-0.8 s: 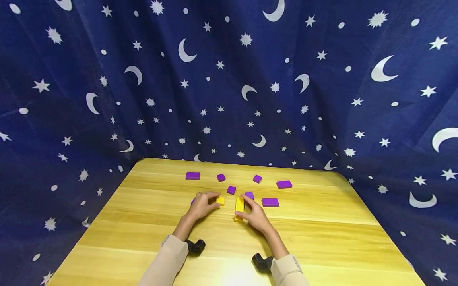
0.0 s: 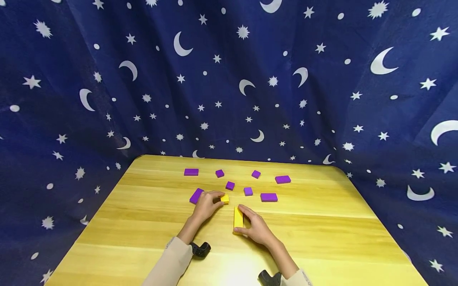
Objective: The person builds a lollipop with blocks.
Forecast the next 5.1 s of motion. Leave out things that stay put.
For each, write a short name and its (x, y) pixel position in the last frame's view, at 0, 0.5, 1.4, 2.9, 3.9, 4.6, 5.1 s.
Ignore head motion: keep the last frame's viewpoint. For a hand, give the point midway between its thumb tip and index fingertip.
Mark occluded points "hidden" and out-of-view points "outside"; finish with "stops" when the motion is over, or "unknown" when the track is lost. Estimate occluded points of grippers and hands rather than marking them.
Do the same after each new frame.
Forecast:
small yellow square block: (225, 199) (229, 206) (235, 207) stops
left hand: (229, 200) (234, 207) (237, 207) (237, 209) (237, 209) (212, 192) (196, 199)

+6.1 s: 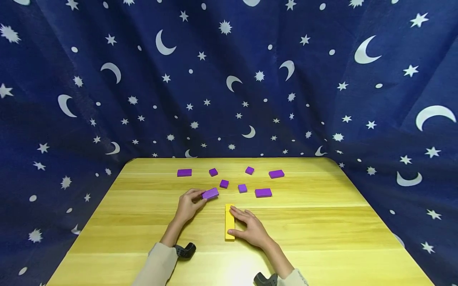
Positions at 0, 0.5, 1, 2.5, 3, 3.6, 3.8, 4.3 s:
purple rectangular block: (210, 194) (226, 198) (227, 200) hidden (229, 201) stops
left hand: (209, 197) (226, 198) (227, 200) unknown

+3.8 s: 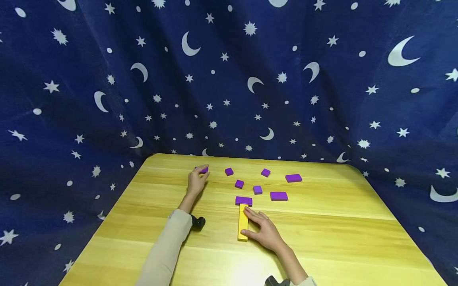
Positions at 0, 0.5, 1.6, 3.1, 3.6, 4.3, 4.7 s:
purple rectangular block: (203, 170) (201, 170) (217, 178) (223, 196) stops
left hand: (214, 171) (201, 168) (215, 181) (226, 197) (225, 197) (236, 183) (243, 184)

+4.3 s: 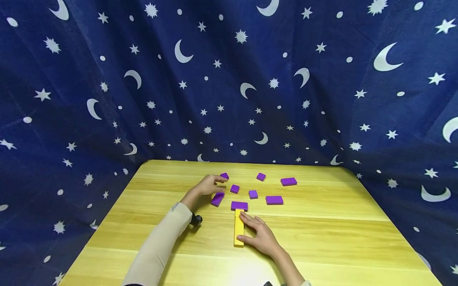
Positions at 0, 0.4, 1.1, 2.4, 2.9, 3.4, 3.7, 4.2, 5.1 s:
small purple square block: (235, 189) (235, 189) (233, 192) (235, 198) stops
small purple square block: (225, 176) (225, 176) (225, 176) (225, 176) (225, 176) (225, 177) (224, 176) (236, 185) (244, 198)
left hand: (231, 187) (238, 189) (238, 194) (240, 198) (236, 184) (228, 175) (229, 177) (239, 185) (250, 200)

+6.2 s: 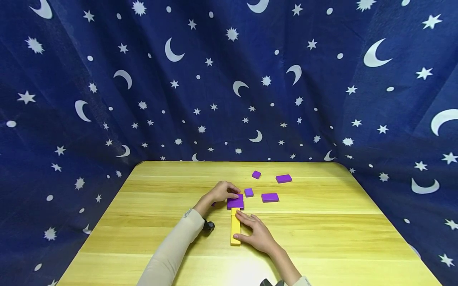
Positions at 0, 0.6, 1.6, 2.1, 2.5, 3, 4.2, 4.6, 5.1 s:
purple rectangular block: (213, 204) (213, 204) (213, 197) (222, 193) stops
left hand: (244, 197) (238, 197) (218, 199) (226, 195) stops

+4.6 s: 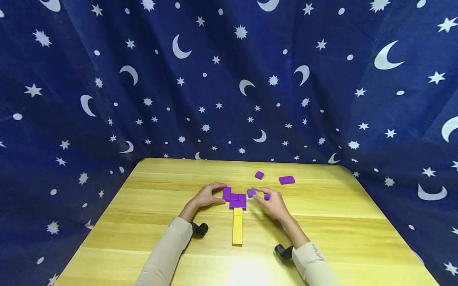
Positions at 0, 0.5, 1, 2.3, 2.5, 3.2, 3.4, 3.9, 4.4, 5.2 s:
small purple square block: (251, 193) (251, 193) (251, 193) (234, 191) stops
small purple square block: (259, 175) (259, 175) (259, 175) (259, 175) (259, 175) (259, 175) (259, 175) (258, 176) (257, 176) (242, 190)
right hand: (258, 195) (258, 191) (257, 193) (238, 192) (239, 191) (249, 176) (258, 169) (264, 174) (263, 177) (247, 192)

